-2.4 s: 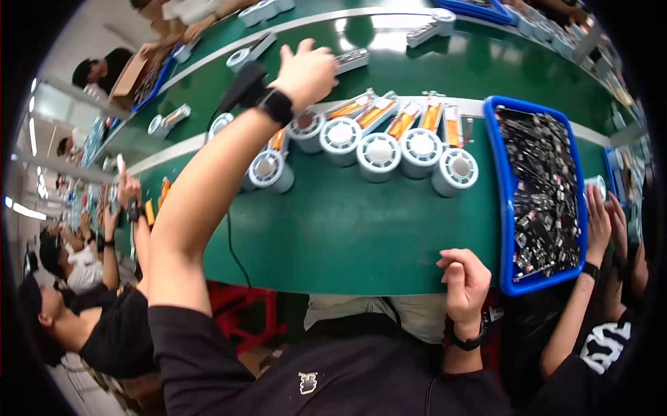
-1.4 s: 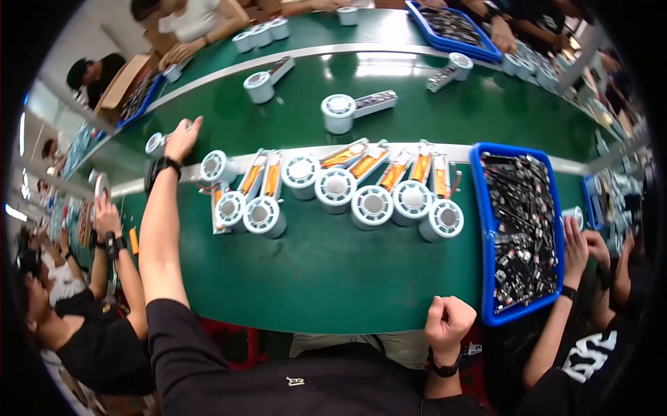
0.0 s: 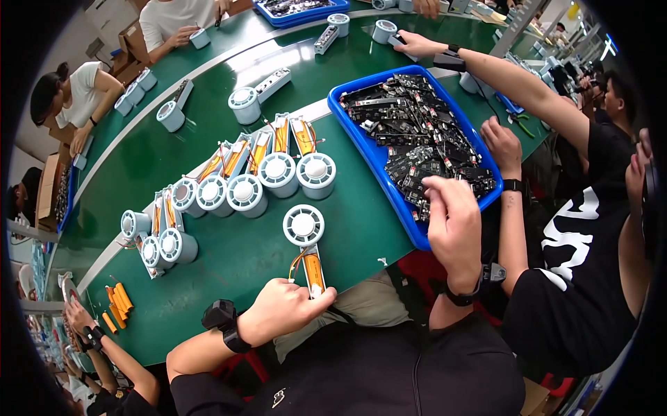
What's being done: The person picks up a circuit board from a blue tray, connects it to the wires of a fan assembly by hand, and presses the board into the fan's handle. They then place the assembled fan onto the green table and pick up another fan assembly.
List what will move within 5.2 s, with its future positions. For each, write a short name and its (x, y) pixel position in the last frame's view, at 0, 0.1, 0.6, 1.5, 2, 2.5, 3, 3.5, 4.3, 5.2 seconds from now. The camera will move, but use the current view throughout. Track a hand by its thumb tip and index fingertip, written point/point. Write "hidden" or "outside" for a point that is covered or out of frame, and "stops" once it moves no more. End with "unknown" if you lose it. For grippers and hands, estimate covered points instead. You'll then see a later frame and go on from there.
narrow black circuit board: hidden hidden (456, 184) (278, 271) (271, 252) (285, 260) (294, 263) (299, 261) (286, 257) (306, 269)
left hand: (320, 301)/(329, 292) (322, 300)/(333, 287) (285, 279)/(283, 265) (267, 269)/(263, 262) (281, 258)/(278, 247) (290, 273)/(298, 238) (297, 273)/(297, 253) (304, 276)/(308, 256) (298, 266)/(294, 239) (309, 275)/(309, 255)
right hand: (422, 201)/(419, 192) (439, 187)/(436, 174) (447, 182)/(452, 177) (305, 277)/(299, 266) (313, 271)/(309, 258) (308, 264)/(300, 254) (309, 264)/(305, 257) (307, 261)/(313, 252) (320, 251)/(322, 238) (319, 260)/(315, 254)

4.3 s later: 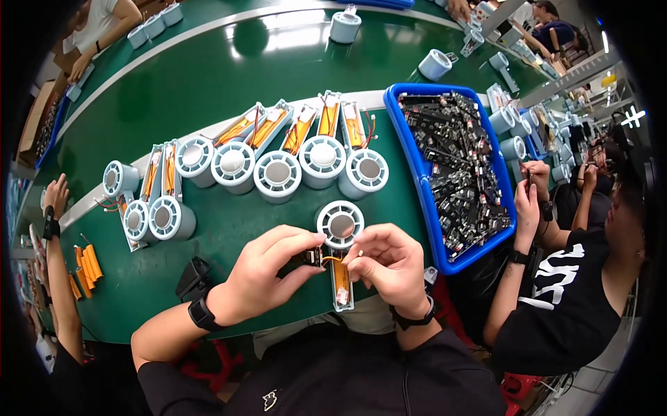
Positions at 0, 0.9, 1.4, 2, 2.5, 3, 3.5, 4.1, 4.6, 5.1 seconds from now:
narrow black circuit board: (306, 258) (327, 274) (324, 267) (313, 251) (305, 238) (302, 244) (322, 254) (309, 257) (309, 262) (301, 263)
left hand: (316, 269)/(324, 241) (326, 280)/(337, 262) (323, 278)/(336, 260) (317, 269)/(329, 259) (308, 244)/(310, 219) (306, 249)/(314, 224) (323, 261)/(333, 239) (318, 270)/(324, 246) (317, 276)/(321, 248) (312, 279)/(317, 250)
right hand: (349, 259)/(354, 245) (340, 266)/(340, 260) (339, 265)/(336, 262) (322, 274)/(326, 263) (339, 264)/(333, 259) (350, 252)/(356, 252) (347, 245)/(343, 240) (329, 254)/(332, 250) stops

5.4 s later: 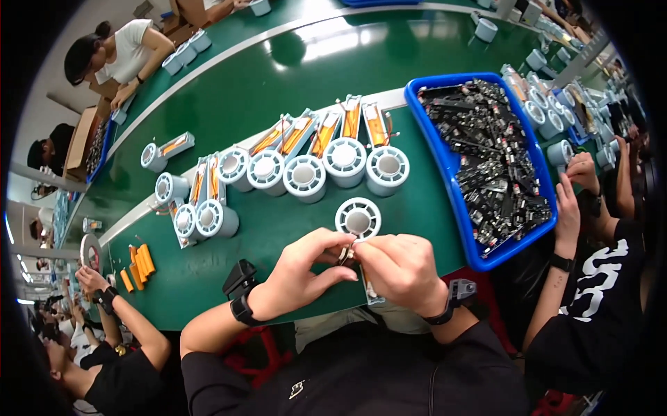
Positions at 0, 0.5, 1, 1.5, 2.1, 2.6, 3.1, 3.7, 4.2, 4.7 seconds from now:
light blue handheld fan assembly: (360, 226) (360, 226) (360, 226) (360, 226) (360, 226) (370, 268) (367, 227) (366, 232) stops
narrow black circuit board: (342, 255) (341, 259) (340, 262) (338, 264) (391, 263) (400, 263) (405, 237) (398, 247) stops
left hand: (349, 275)/(353, 239) (348, 280)/(350, 246) (348, 282)/(349, 253) (344, 280)/(348, 258) (363, 282)/(372, 240) (380, 256)/(383, 247) (385, 251)/(380, 241) (367, 253)/(368, 242) (355, 264)/(371, 256) (357, 260)/(368, 246)
right hand: (361, 257)/(359, 246) (361, 257)/(360, 250) (358, 260)/(362, 253) (355, 257)/(361, 254) (384, 277)/(390, 269) (400, 274)/(397, 261) (405, 244)/(406, 232) (395, 256)/(395, 236) (392, 255)/(395, 234) (387, 256)/(391, 232)

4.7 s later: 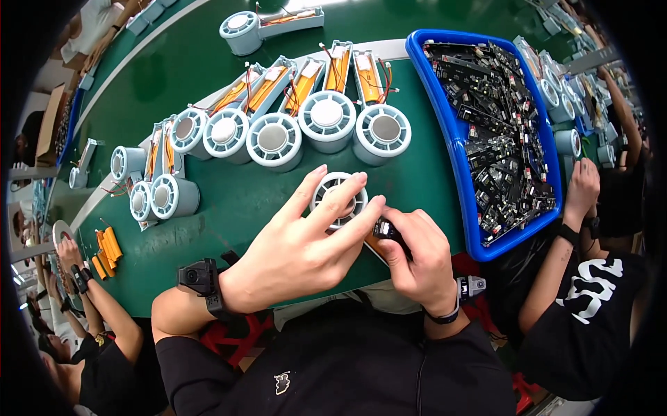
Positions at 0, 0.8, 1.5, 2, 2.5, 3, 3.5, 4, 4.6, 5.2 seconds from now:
light blue handheld fan assembly: (349, 211) (355, 210) (364, 205) (363, 209) outside outside stops
narrow black circuit board: (389, 231) (378, 244) (375, 244) (394, 239) outside outside outside outside stops
light blue handheld fan assembly: (257, 29) (257, 29) (257, 29) (257, 29) (257, 29) (427, 5) (507, 32) (298, 208) (307, 205) (300, 208)
left hand: (341, 242)/(355, 227) (344, 241)/(351, 228) (351, 227)/(356, 227) (348, 225)/(357, 222) (258, 5)/(254, 2) (413, 20)/outside (428, 41)/(464, 25) (327, 242)/(348, 237) (343, 247)/(360, 245) (342, 253)/(353, 248)
right hand: (378, 240)/(384, 211) (381, 242)/(390, 215) (401, 235)/(388, 214) (395, 227)/(383, 203) (447, 241)/(387, 208) (403, 229)/(384, 199) (385, 228)/(380, 207) (387, 226)/(381, 213) (369, 258)/(366, 228) (362, 260)/(363, 231)

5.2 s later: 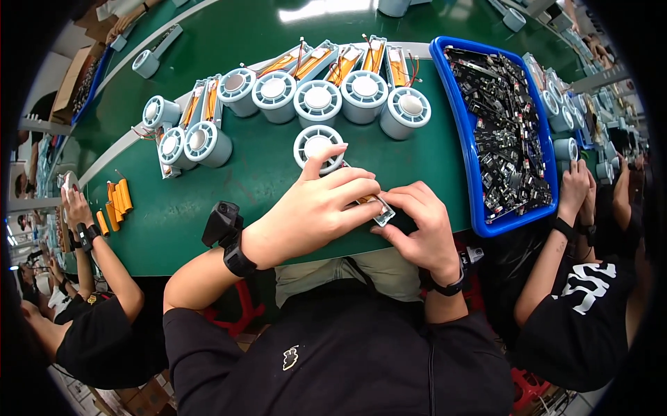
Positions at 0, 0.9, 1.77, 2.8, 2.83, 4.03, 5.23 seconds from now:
narrow black circuit board: hidden (504, 174) (320, 243) (307, 201) (306, 201) (316, 216) (304, 211)
left hand: (362, 214)/(374, 210) (303, 188)/(305, 174) (318, 245)/(323, 218) (320, 215)/(317, 202) (319, 214)/(317, 201) (326, 225)/(336, 205) (321, 228)/(326, 196)
right hand: (378, 228)/(383, 197) (499, 178)/(506, 168) (335, 240)/(336, 232) (366, 192)/(351, 185) (362, 194)/(348, 187) (340, 210)/(343, 200) (363, 214)/(355, 204)

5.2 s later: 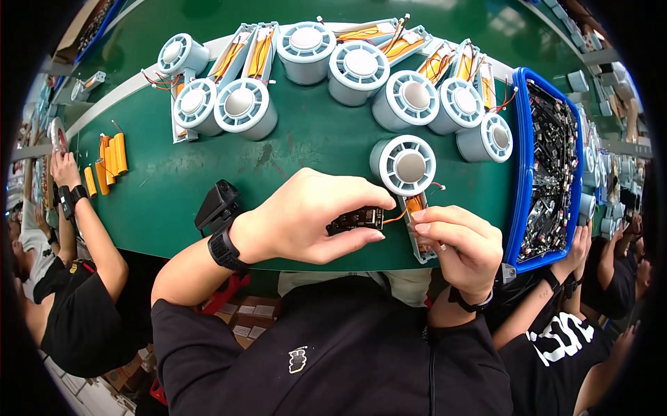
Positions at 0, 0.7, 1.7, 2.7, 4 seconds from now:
narrow black circuit board: (357, 219) (376, 221) (382, 225) (384, 221) (372, 182)
left hand: (373, 241)/(388, 209) (372, 234)/(395, 206) (377, 232)/(396, 208) stops
right hand: (417, 232)/(418, 224) (396, 222)/(390, 210) (392, 233)/(391, 217) (422, 204)/(420, 192) (405, 227)/(401, 220)

